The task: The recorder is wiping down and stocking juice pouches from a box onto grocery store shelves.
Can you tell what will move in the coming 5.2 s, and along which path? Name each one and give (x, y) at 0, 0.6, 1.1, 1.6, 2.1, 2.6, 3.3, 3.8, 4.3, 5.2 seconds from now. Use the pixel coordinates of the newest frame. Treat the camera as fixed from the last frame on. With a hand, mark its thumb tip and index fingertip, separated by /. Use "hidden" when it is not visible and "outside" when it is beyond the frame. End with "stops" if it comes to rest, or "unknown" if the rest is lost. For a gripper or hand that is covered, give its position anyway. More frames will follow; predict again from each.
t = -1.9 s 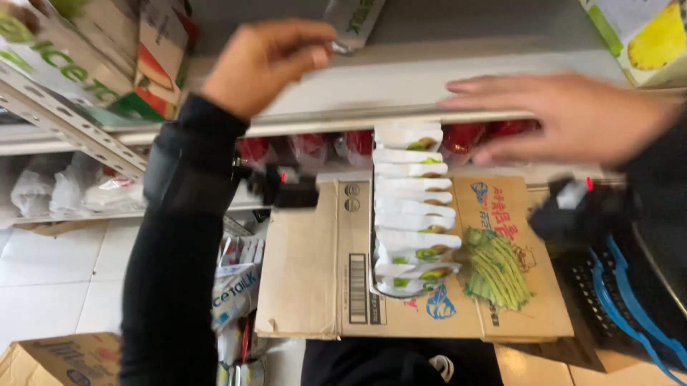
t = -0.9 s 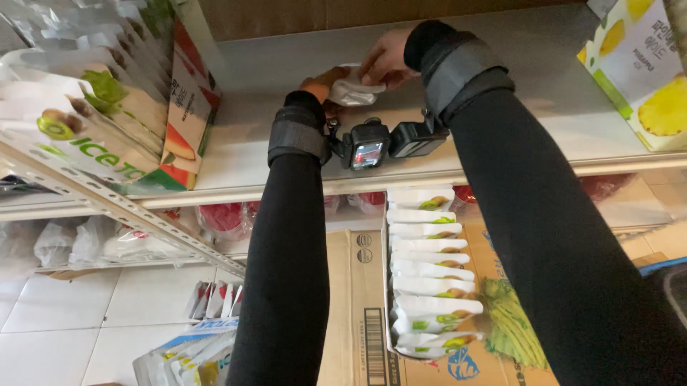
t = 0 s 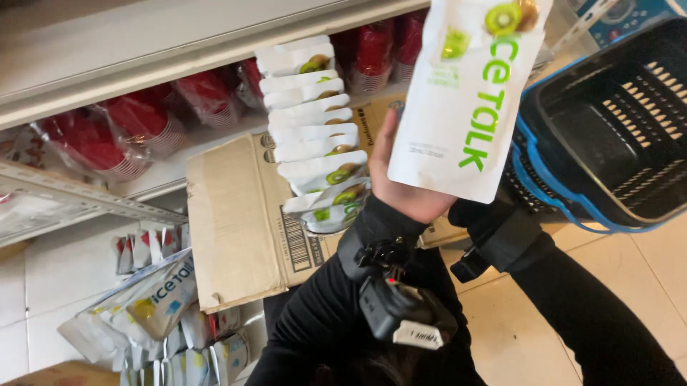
white kiwi juice pouch: (467, 91) (481, 172) (464, 172) (459, 165) (450, 170) (450, 152) (504, 152) (482, 178) (470, 169) (454, 138)
green striped cloth: (445, 168) (467, 162) (456, 135) (443, 141) (437, 141) (414, 170) (554, 143) (475, 144) (447, 149) hidden
left hand: (387, 112)/(449, 89) (447, 173)/(472, 166) (434, 169)/(457, 164) (431, 163)/(452, 158) (422, 169)/(444, 163) (410, 156)/(446, 152) (464, 164)/(469, 131) (450, 171)/(477, 168) (424, 161)/(458, 158) (420, 156)/(451, 121)
right hand: (440, 193)/(426, 157) (465, 205)/(449, 185) (464, 187)/(455, 155) (442, 192)/(432, 170) (439, 182)/(431, 162) (420, 218)/(408, 198) (546, 171)/(569, 138) (474, 190)/(465, 164) (447, 202)/(438, 181) (454, 168)/(456, 144)

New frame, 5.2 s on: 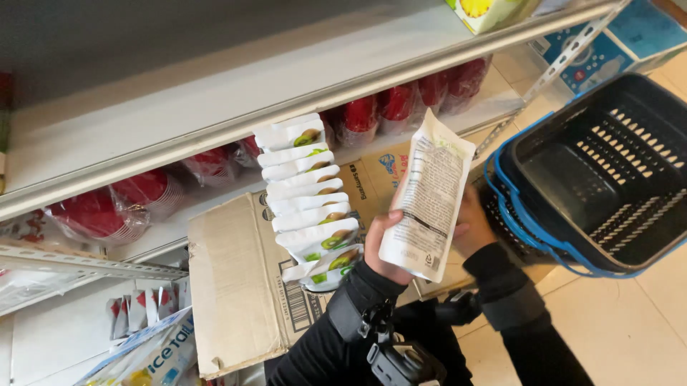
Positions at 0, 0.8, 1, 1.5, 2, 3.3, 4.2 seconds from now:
white kiwi juice pouch: (427, 198) (330, 71) (315, 18) outside (300, 54) (300, 108) (289, 126)
left hand: (398, 214)/(426, 177) (381, 130)/(308, 34) (341, 76)/outside (302, 89)/(280, 43) (282, 125)/(273, 87) (273, 145)/(268, 135) (264, 154)/(257, 149)
right hand: (438, 212)/(438, 189) (366, 190)/(348, 154) (337, 128)/(323, 72) (322, 88)/(310, 37) (315, 118)/(305, 95) (325, 130)/(314, 118) (317, 131)/(315, 128)

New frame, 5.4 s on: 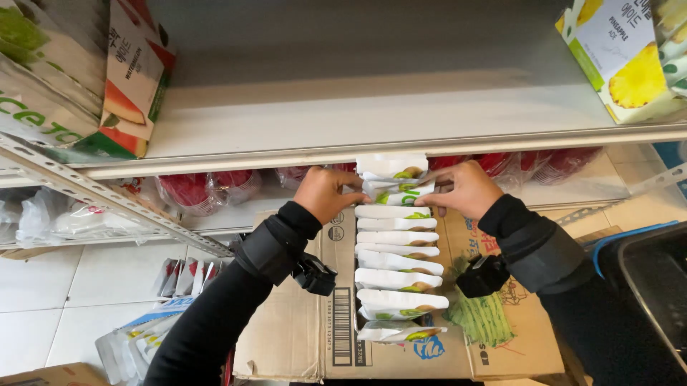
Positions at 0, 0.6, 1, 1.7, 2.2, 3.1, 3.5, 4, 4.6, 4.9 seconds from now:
white kiwi juice pouch: (395, 189) (392, 188) (398, 197) (390, 192) (393, 195) (392, 195) (388, 206) (388, 206) (389, 192) (386, 189)
green Ice Talk display box of kiwi pouches: (397, 257) (397, 257) (397, 257) (397, 257) (397, 257) (397, 257) (397, 257) (400, 250) (399, 239) (397, 241)
left hand: (369, 200)/(359, 187) (365, 199)/(358, 187) (373, 204)/(363, 184) (370, 201)/(363, 185) (372, 200)/(364, 182) (368, 193)/(353, 179) (333, 322)/(319, 217) (372, 338)/(349, 246) (368, 368)/(342, 269) (375, 359)/(344, 267)
right hand: (419, 202)/(417, 187) (413, 202)/(422, 196) (425, 215)/(406, 209) (414, 205)/(410, 192) (413, 207)/(410, 194) (419, 192)/(434, 179) (452, 322)/(456, 223) (409, 336)/(440, 264) (414, 369)/(411, 324) (392, 352)/(393, 322)

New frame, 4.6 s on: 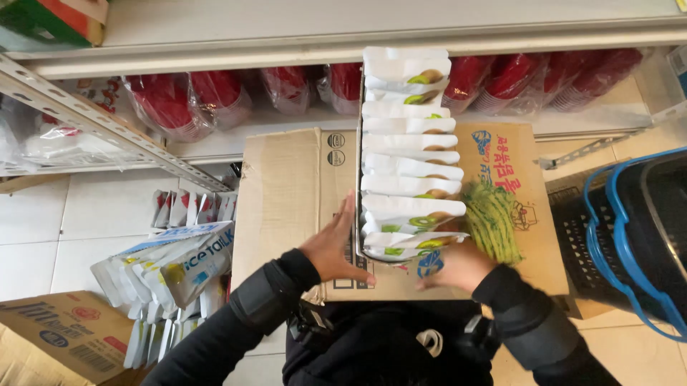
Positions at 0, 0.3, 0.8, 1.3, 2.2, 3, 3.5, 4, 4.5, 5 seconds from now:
white kiwi juice pouch: (404, 94) (398, 96) (396, 106) (354, 99) hidden hidden hidden hidden hidden hidden
green Ice Talk display box of kiwi pouches: (408, 161) (404, 165) (406, 177) (380, 187) (242, 2) outside outside outside outside outside
left hand: (374, 283)/(347, 190) (380, 278)/(349, 191) (381, 288)/(343, 200) (373, 311)/(309, 219) (246, 179)/(169, 61) (139, 72)/(85, 33) (57, 51)/(35, 63) (55, 58)/(28, 34) (68, 59)/(58, 40) (60, 54)/(52, 38)
right hand: (418, 287)/(416, 247) (397, 273)/(398, 247) (404, 298)/(399, 271) (419, 301)/(413, 283) (280, 173)/(268, 106) (170, 78)/outside (147, 68)/outside (140, 63)/outside (141, 67)/outside (146, 64)/outside

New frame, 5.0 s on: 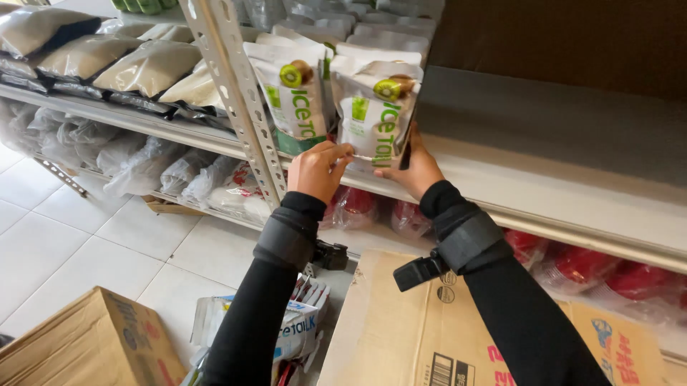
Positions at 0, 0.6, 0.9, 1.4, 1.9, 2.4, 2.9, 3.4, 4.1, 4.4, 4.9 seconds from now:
green Ice Talk display box of kiwi pouches: (381, 91) (427, 93) stops
left hand: (349, 159)/(350, 150) (530, 273)/(539, 263) (628, 328)/(632, 324) (631, 307)/(634, 304) (607, 264)/(603, 293) (584, 264)/(581, 293) (613, 287)/(608, 297) (620, 265)/(628, 254) outside/(667, 126) (684, 200)/(672, 167) outside
right hand: (375, 173)/(403, 119) (548, 251)/(544, 201) outside outside outside outside outside outside outside outside outside

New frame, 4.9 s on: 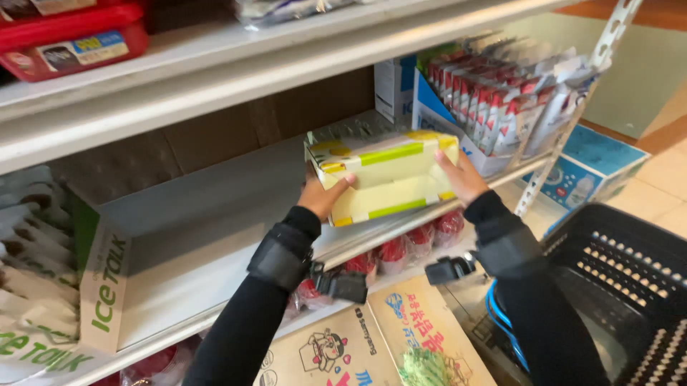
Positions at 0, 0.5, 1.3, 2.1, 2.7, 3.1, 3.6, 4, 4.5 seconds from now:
yellow pineapple display box: (384, 177) (361, 201) (225, 237) (229, 379) (288, 368) (298, 355) (303, 359) (300, 353) outside
bunch of pineapple juice pouches: (360, 131) (340, 145) (363, 167) stops
left hand: (351, 178)/(338, 163) (311, 202)/(286, 186) (134, 198)/(161, 205) outside/(173, 361) outside outside/(235, 383) outside/(268, 376) outside/(277, 377) outside
right hand: (438, 151)/(431, 144) (415, 175)/(415, 153) (318, 273)/(334, 207) outside outside outside outside outside outside

